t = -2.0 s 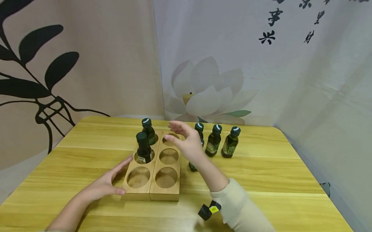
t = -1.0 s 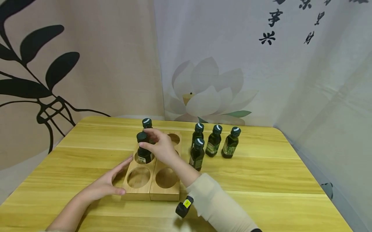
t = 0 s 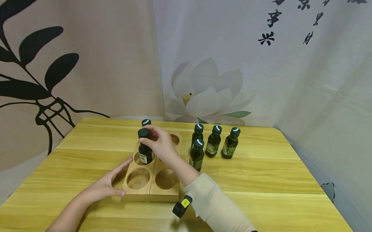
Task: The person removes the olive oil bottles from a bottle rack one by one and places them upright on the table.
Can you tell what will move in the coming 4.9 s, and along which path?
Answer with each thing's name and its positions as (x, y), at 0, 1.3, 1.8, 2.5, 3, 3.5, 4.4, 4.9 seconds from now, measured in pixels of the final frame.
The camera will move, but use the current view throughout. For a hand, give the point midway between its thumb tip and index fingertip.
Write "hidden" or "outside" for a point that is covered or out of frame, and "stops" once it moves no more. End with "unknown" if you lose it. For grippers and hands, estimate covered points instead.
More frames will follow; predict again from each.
dark olive oil bottle with plain cap: (145, 148) (160, 128) (188, 122) (217, 125) (219, 137) (217, 150) (215, 161) (215, 161)
right hand: (138, 133) (154, 107) (185, 101) (218, 106) (220, 120) (216, 134) (213, 146) (215, 137)

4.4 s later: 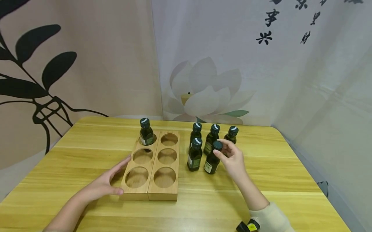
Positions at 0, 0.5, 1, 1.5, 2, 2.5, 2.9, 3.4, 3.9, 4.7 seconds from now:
green olive oil bottle with white-marked cap: (146, 132) (146, 132) (146, 132) (146, 132) (146, 132) (146, 133) (146, 133) (148, 132) (149, 126) (162, 118)
right hand: (212, 145) (213, 135) (188, 122) (158, 118) (147, 121) (141, 122) (141, 121) (144, 120) (145, 111) (159, 98)

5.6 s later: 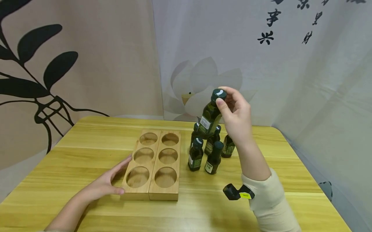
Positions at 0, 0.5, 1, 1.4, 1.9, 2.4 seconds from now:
green olive oil bottle with white-marked cap: (210, 116) (236, 119) (244, 132) (240, 144) (234, 156) (233, 159)
right hand: (214, 95) (241, 99) (249, 115) (243, 130) (236, 141) (236, 146)

